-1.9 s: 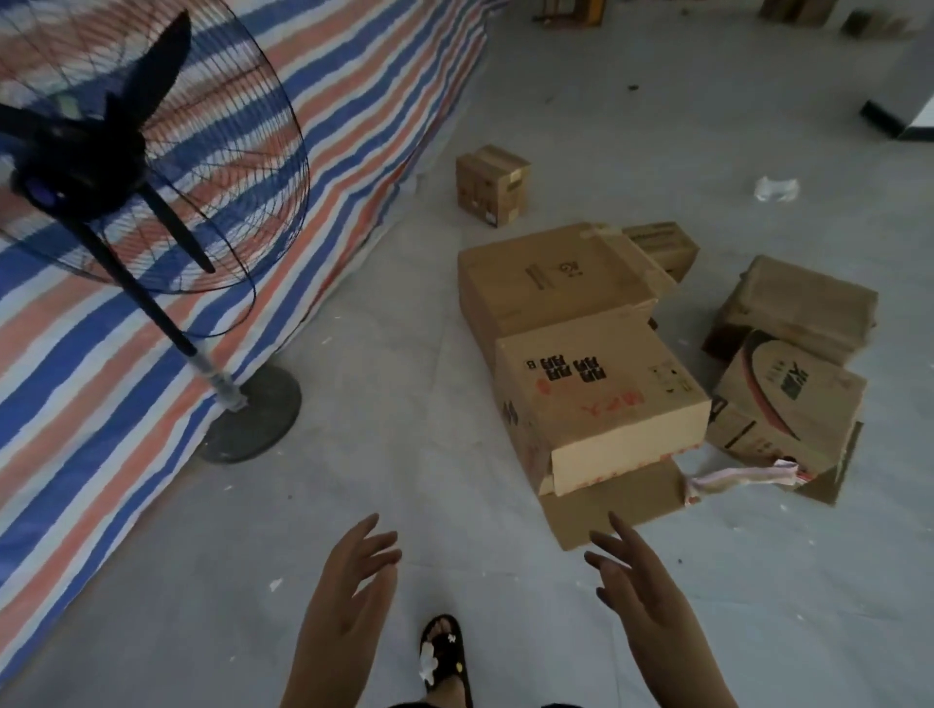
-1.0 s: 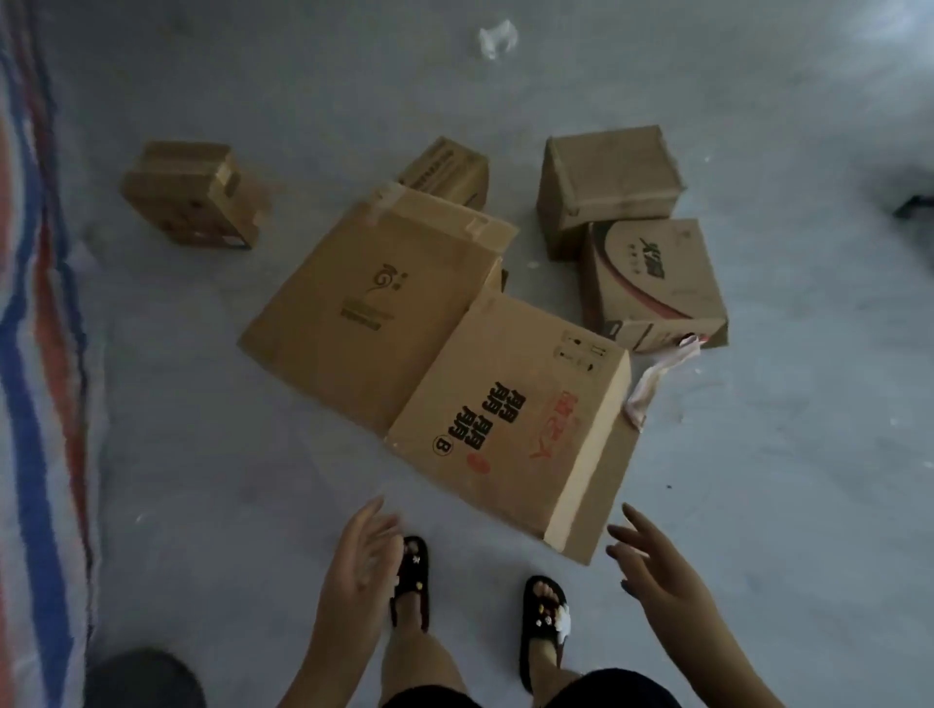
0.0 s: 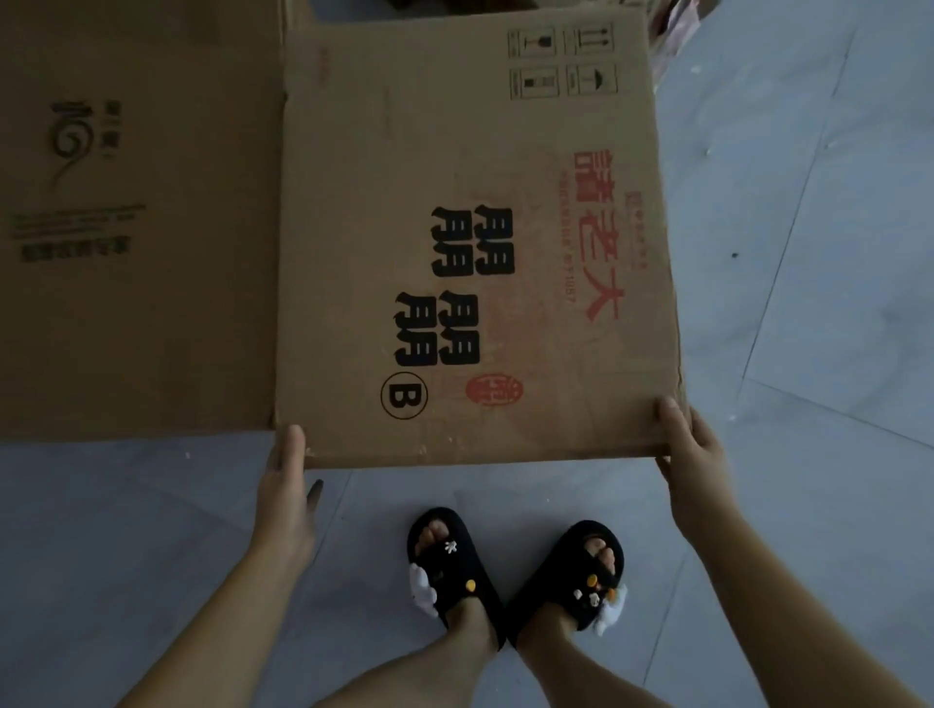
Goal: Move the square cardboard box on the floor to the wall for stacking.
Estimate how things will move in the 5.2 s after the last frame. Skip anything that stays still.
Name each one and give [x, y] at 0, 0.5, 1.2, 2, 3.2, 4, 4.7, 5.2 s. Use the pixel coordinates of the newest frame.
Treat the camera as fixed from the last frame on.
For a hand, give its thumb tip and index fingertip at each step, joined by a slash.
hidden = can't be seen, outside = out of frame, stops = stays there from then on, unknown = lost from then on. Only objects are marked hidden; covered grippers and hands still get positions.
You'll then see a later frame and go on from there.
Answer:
cardboard box with black and red Chinese characters and circled B: [479, 248] [578, 341] hidden hidden hidden hidden hidden hidden
left hand: [291, 425]/[291, 421] [177, 311]/[208, 323] unknown
right hand: [663, 398]/[658, 389] outside unknown

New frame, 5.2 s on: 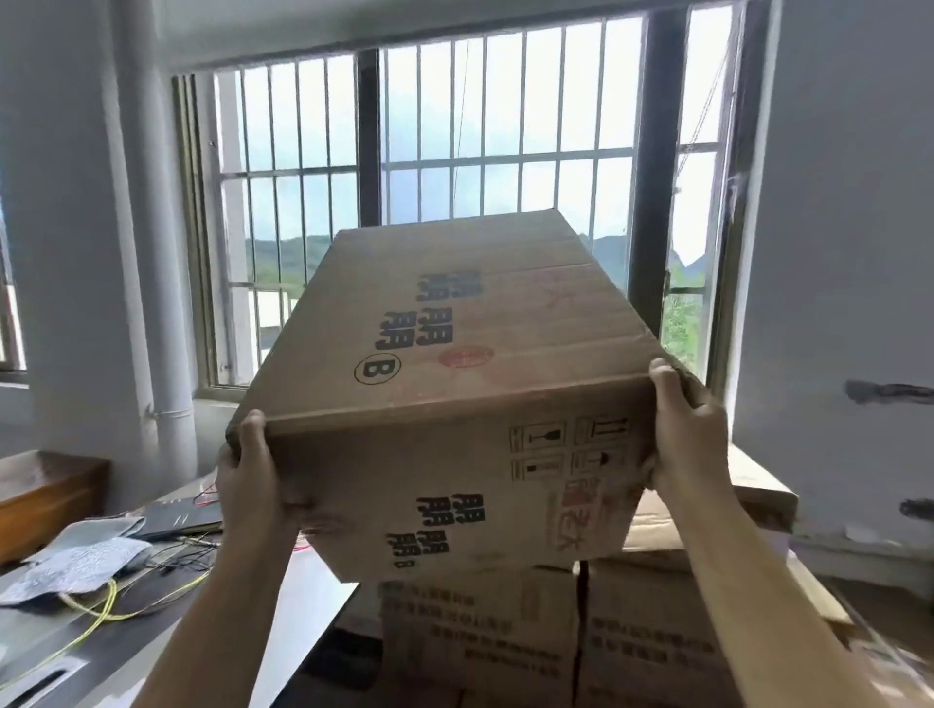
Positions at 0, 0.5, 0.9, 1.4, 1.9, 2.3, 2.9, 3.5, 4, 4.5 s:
cardboard box with black and red Chinese characters and circled B: [460, 397] [458, 396] [470, 389] [462, 380] [441, 377] [441, 377] hidden hidden hidden hidden
left hand: [256, 415]/[266, 416] [352, 338]/[355, 351] [392, 340]/[395, 336] [393, 346]/[393, 334] [391, 516]/[405, 484] outside/[426, 672] outside unknown
right hand: [652, 359]/[641, 350] [569, 347]/[567, 348] [561, 351]/[578, 332] [549, 357]/[576, 336] [459, 572]/[502, 539] outside unknown

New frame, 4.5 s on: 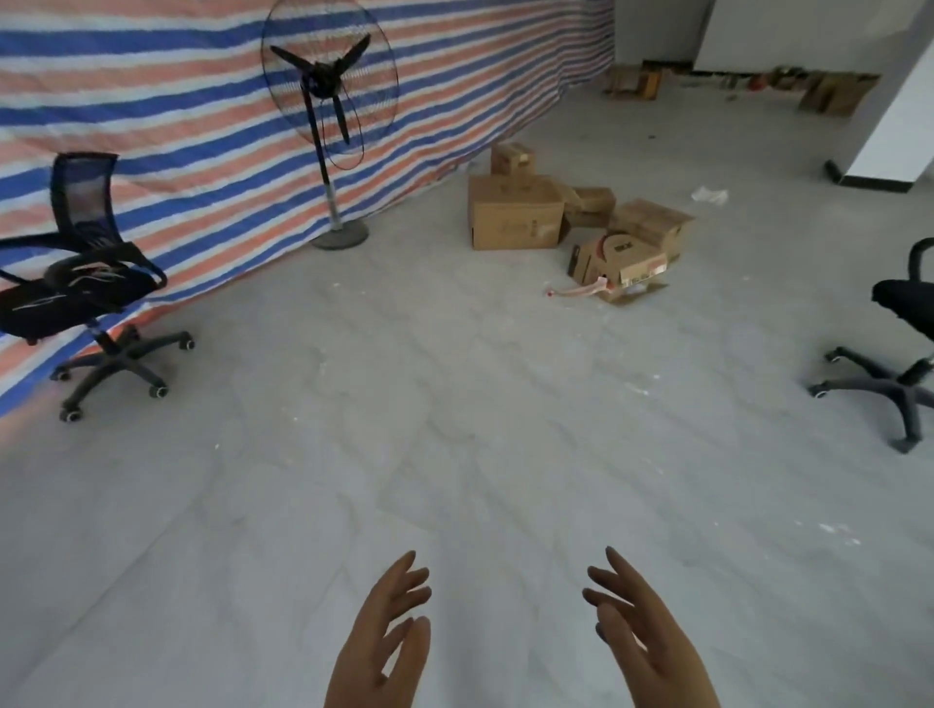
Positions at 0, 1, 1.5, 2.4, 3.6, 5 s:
large plain brown cardboard box with swirl logo: [515, 212] [515, 212] [515, 212] [515, 212] [515, 212] [501, 188]
left hand: [432, 638]/[440, 565] [480, 243]/[486, 214] [529, 197]/[524, 174] [512, 132]/[514, 116] [471, 167]/[469, 167] [461, 189]/[464, 199]
right hand: [594, 615]/[596, 567] [554, 258]/[554, 222] [579, 194]/[578, 164] [551, 139]/[552, 128] [496, 148]/[494, 146] [472, 144]/[479, 145]

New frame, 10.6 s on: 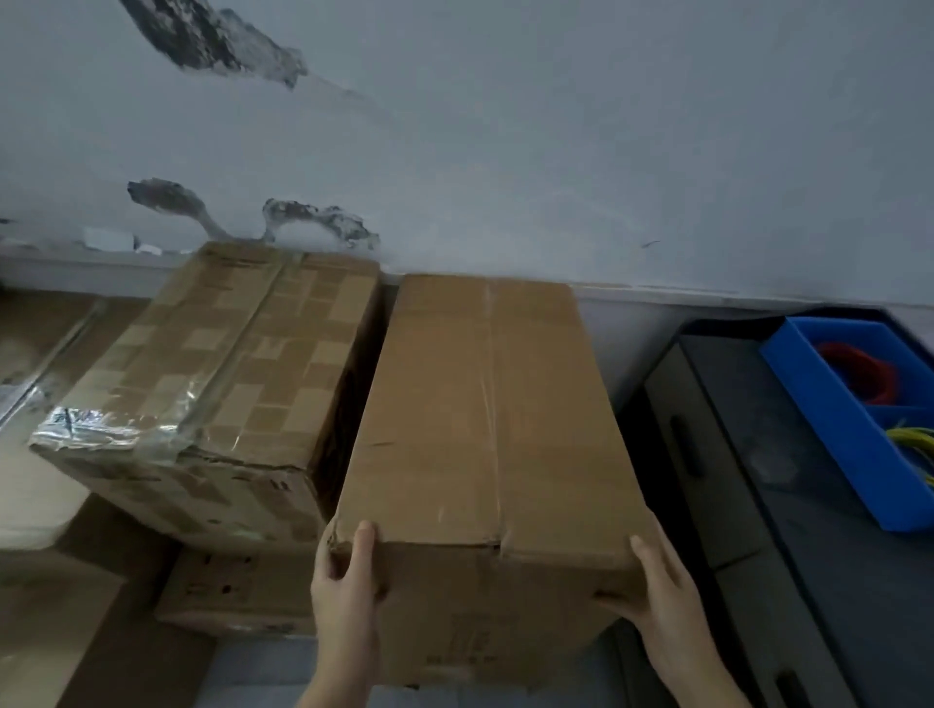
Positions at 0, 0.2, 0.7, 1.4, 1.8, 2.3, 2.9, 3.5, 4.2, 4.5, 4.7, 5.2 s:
large plain brown cardboard box with swirl logo: [489, 467] [484, 458] [470, 452] [460, 453] [460, 453] [460, 453] [460, 453] hidden hidden hidden hidden hidden
left hand: [363, 518]/[344, 508] [368, 541]/[347, 537] [358, 554]/[327, 557] [373, 608]/[354, 552] outside outside unknown
right hand: [636, 533]/[649, 510] [605, 559]/[611, 535] [593, 561]/[604, 542] [628, 591]/[628, 506] outside/[680, 697] outside unknown

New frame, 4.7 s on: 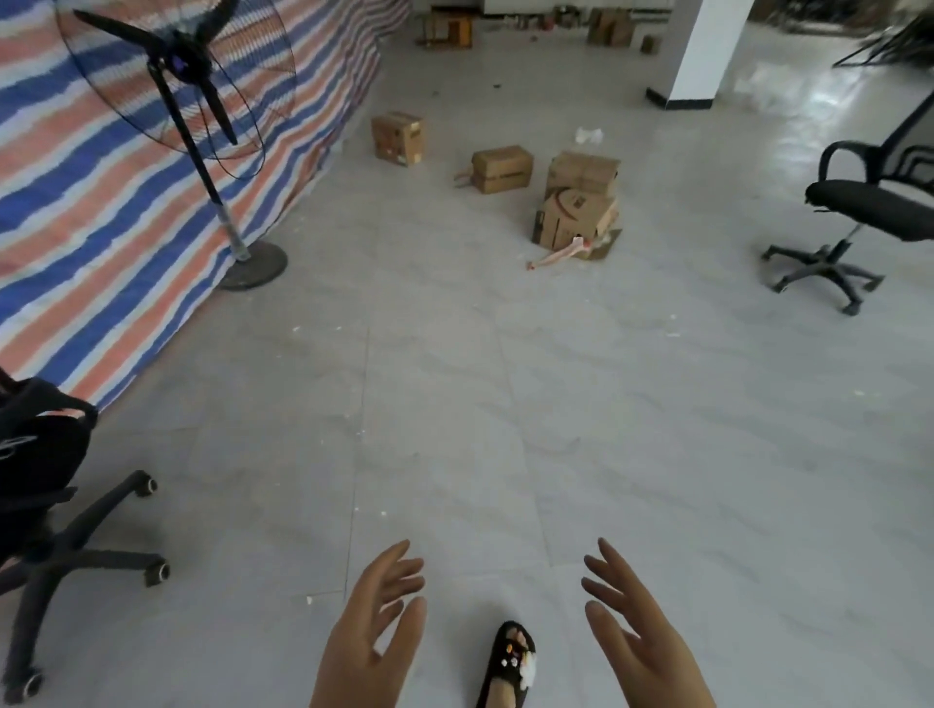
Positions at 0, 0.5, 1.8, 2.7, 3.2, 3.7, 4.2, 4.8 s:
Micro-ATX cardboard box with red and black curved stripe: [575, 220] [575, 220] [575, 220] [575, 220] [575, 220] [575, 220] [574, 220] [594, 171]
left hand: [426, 610]/[422, 561] [469, 309]/[467, 282] [557, 116]/[560, 100] [573, 84]/[573, 80] [579, 84]/[578, 82] [562, 169]/[559, 171] [544, 210]/[541, 214] [563, 149]/[563, 153]
right hand: [582, 607]/[596, 550] [561, 337]/[563, 292] [604, 146]/[611, 114] [614, 97]/[620, 86] [621, 94]/[626, 90] [601, 174]/[605, 177] [592, 223]/[596, 228] [624, 166]/[624, 171]

